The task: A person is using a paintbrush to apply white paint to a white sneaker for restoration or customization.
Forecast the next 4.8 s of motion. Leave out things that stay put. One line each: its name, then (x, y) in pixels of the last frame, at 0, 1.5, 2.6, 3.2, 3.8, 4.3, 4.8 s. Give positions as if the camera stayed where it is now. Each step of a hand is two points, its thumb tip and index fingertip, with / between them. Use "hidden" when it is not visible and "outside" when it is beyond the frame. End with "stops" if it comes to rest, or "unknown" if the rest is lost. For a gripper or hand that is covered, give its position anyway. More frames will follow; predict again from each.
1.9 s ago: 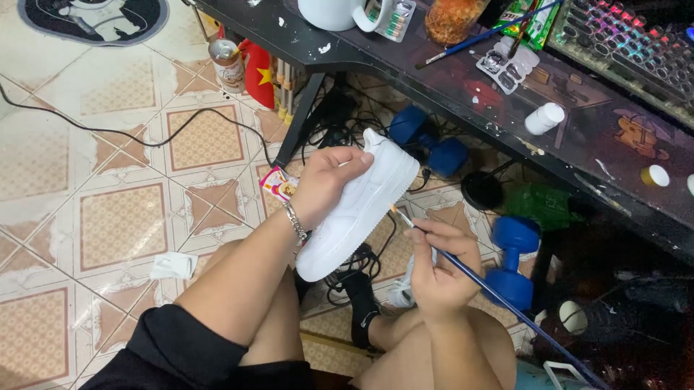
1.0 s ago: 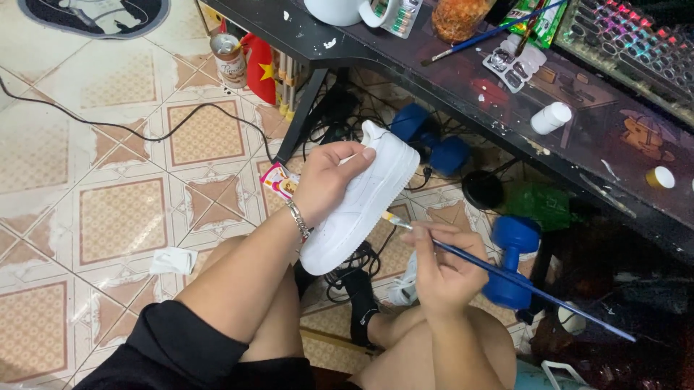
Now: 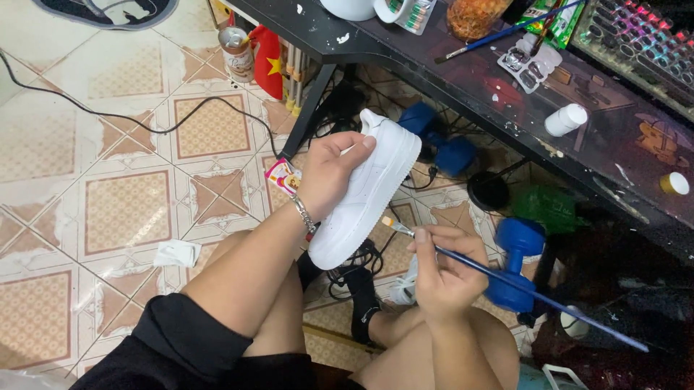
white sneaker: (367, 193) (363, 191) (357, 195) (359, 197) (379, 235) (386, 239) (387, 238)
long blue paintbrush with flat tip: (514, 284) (507, 288) (500, 293) (498, 297) outside outside outside
left hand: (372, 140)/(379, 150) (364, 133)/(372, 144) (363, 134)/(368, 150) (370, 139)/(371, 161) (396, 173)/(364, 196) (404, 179)/(375, 204) (403, 180)/(400, 203)
right hand: (421, 234)/(433, 242) (408, 244)/(422, 252) (401, 248)/(415, 253) (396, 248)/(410, 251) outside (663, 98)/outside (671, 97)/outside

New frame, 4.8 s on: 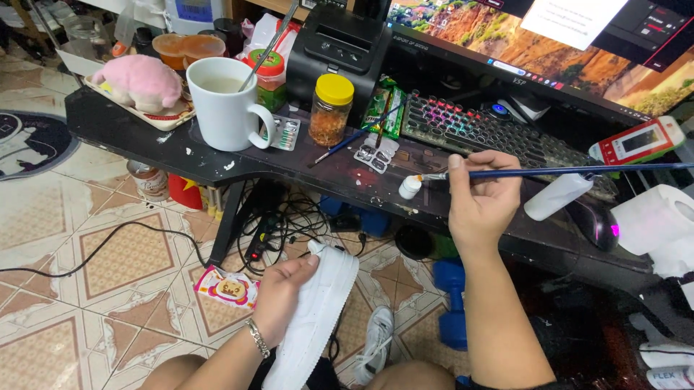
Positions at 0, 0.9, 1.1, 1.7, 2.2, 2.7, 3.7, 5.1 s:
white sneaker: (314, 316) (309, 307) (304, 300) (302, 299) (302, 303) stops
long blue paintbrush with flat tip: (553, 171) (518, 236) (459, 315) (441, 327) (437, 329) (447, 326) (458, 315) (460, 303)
left hand: (316, 258)/(318, 279) (319, 253)/(290, 277) (321, 247)/(296, 272) (322, 252)/(314, 271) (318, 255)/(322, 262) (319, 256)/(324, 263) (321, 261)/(324, 266) (323, 268)/(326, 273)
right hand: (457, 159)/(476, 158) (485, 204)/(498, 215) (390, 286)/(403, 293) (365, 292)/(378, 300) (356, 294)/(369, 310) (372, 283)/(382, 298) (386, 275)/(395, 289) (394, 277)/(406, 288)

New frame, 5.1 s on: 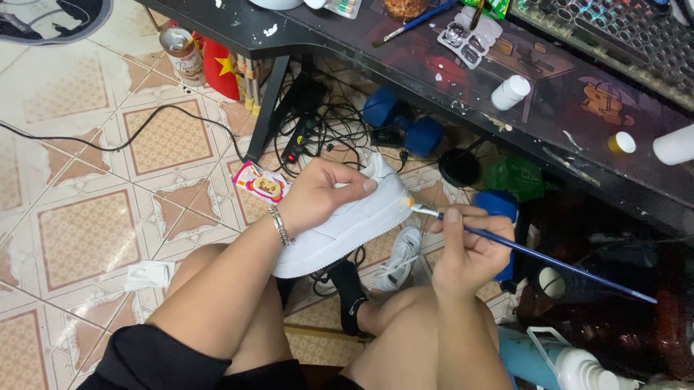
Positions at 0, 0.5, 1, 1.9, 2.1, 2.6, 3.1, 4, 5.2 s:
white sneaker: (344, 223) (344, 224) (346, 224) (343, 221) (344, 227) (354, 238) (356, 240) (352, 231) (350, 226)
long blue paintbrush with flat tip: (529, 251) (534, 271) (514, 275) (512, 286) (589, 279) outside outside (541, 262) (506, 288)
left hand: (371, 186)/(373, 192) (370, 180)/(373, 187) (365, 174)/(367, 181) (352, 166)/(354, 175) (353, 170)/(351, 176) (367, 179)/(370, 189) (368, 179)/(364, 199) (361, 171)/(366, 180) (362, 172)/(363, 185)
right hand: (452, 208)/(464, 224) (448, 209)/(457, 227) (423, 215)/(435, 234) (420, 214)/(431, 238) (537, 201)/(550, 234) (626, 51)/(681, 57) (577, 62)/(625, 55) (474, 213)/(488, 229) (410, 229)/(420, 252)

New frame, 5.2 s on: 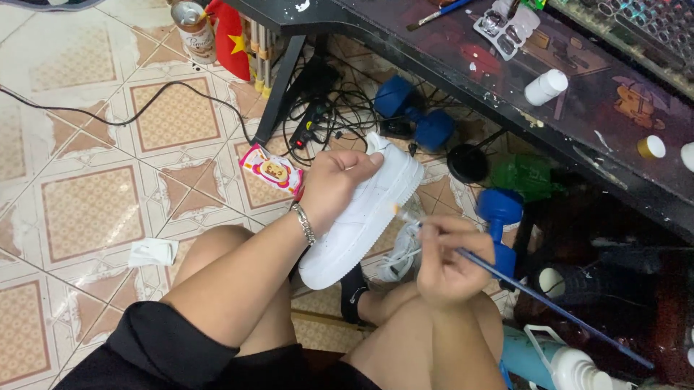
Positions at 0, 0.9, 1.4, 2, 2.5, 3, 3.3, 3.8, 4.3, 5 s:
long blue paintbrush with flat tip: (522, 286) (537, 283) (532, 278) (524, 295) (505, 290) (520, 272) (516, 280) (498, 298) (501, 293) (520, 278)
left hand: (377, 161)/(377, 175) (372, 163)/(373, 174) (372, 163)/(373, 172) (365, 161)/(368, 168) (367, 155)/(369, 162) (375, 160)/(377, 168) (379, 159)/(381, 168) (380, 163)/(382, 173) (383, 166)/(385, 175) (375, 163)/(378, 170)
right hand: (426, 222)/(436, 245) (452, 214)/(458, 236) (448, 210)/(456, 227) (442, 217)/(448, 238) (428, 217)/(434, 241) (424, 219)/(438, 237) (417, 219)/(430, 237) (426, 214)/(430, 233) (434, 212)/(433, 230) (413, 234)/(424, 251)

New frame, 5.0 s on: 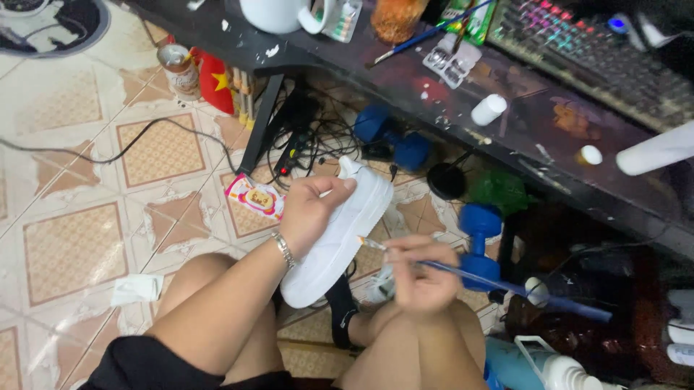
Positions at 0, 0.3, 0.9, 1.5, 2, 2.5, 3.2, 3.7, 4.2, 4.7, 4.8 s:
white sneaker: (338, 235) (349, 237) (352, 236) (351, 241) (342, 233) (345, 232) stops
long blue paintbrush with flat tip: (484, 280) (638, 199) outside (683, 106) (511, 245) (513, 240) (520, 251) (520, 257) (523, 252) (510, 238) (508, 232)
left hand: (349, 184)/(353, 191) (357, 193)/(341, 214) (356, 184)/(342, 212) (360, 184)/(352, 213) (348, 184)/(353, 192) (356, 188)/(362, 193) (361, 190)/(365, 190) (363, 194)/(367, 192) (365, 199)/(370, 197) (367, 205)/(371, 200) (370, 206)/(373, 202)
right hand: (385, 246)/(396, 261) (607, 162)/(658, 174) (538, 80)/(578, 60) (597, 78)/(636, 79) (440, 216)/(455, 225) (446, 209)/(459, 221) (438, 216)/(453, 228) (436, 223)/(449, 237) (444, 215)/(456, 229) (449, 218)/(461, 228) (453, 213)/(463, 222)

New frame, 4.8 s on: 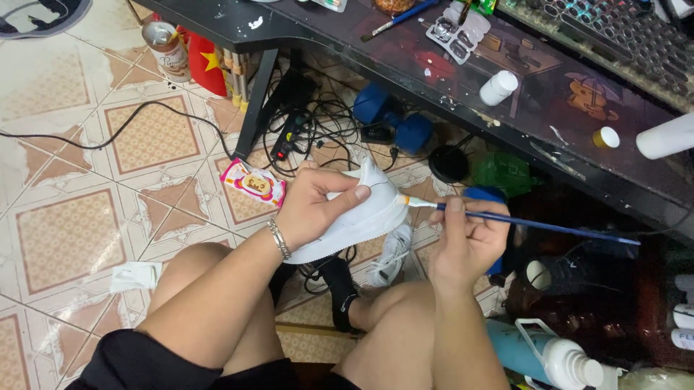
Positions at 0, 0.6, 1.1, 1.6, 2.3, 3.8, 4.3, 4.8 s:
long blue paintbrush with flat tip: (517, 221) (525, 266) (512, 273) (519, 269) (520, 261) (517, 263) (526, 264) (521, 270)
left hand: (370, 193)/(373, 188) (362, 177)/(366, 177) (362, 174)/(366, 174) (362, 175)/(365, 174) (360, 176)/(363, 177) (352, 174)/(357, 179) (346, 172)/(351, 179) (345, 173)/(350, 178)
right hand: (458, 200)/(469, 209) (427, 210)/(440, 227) (405, 218)/(417, 235) (427, 208)/(435, 220) (421, 213)/(432, 230) (412, 222)/(425, 240) (431, 211)/(443, 227) (430, 209)/(438, 225)

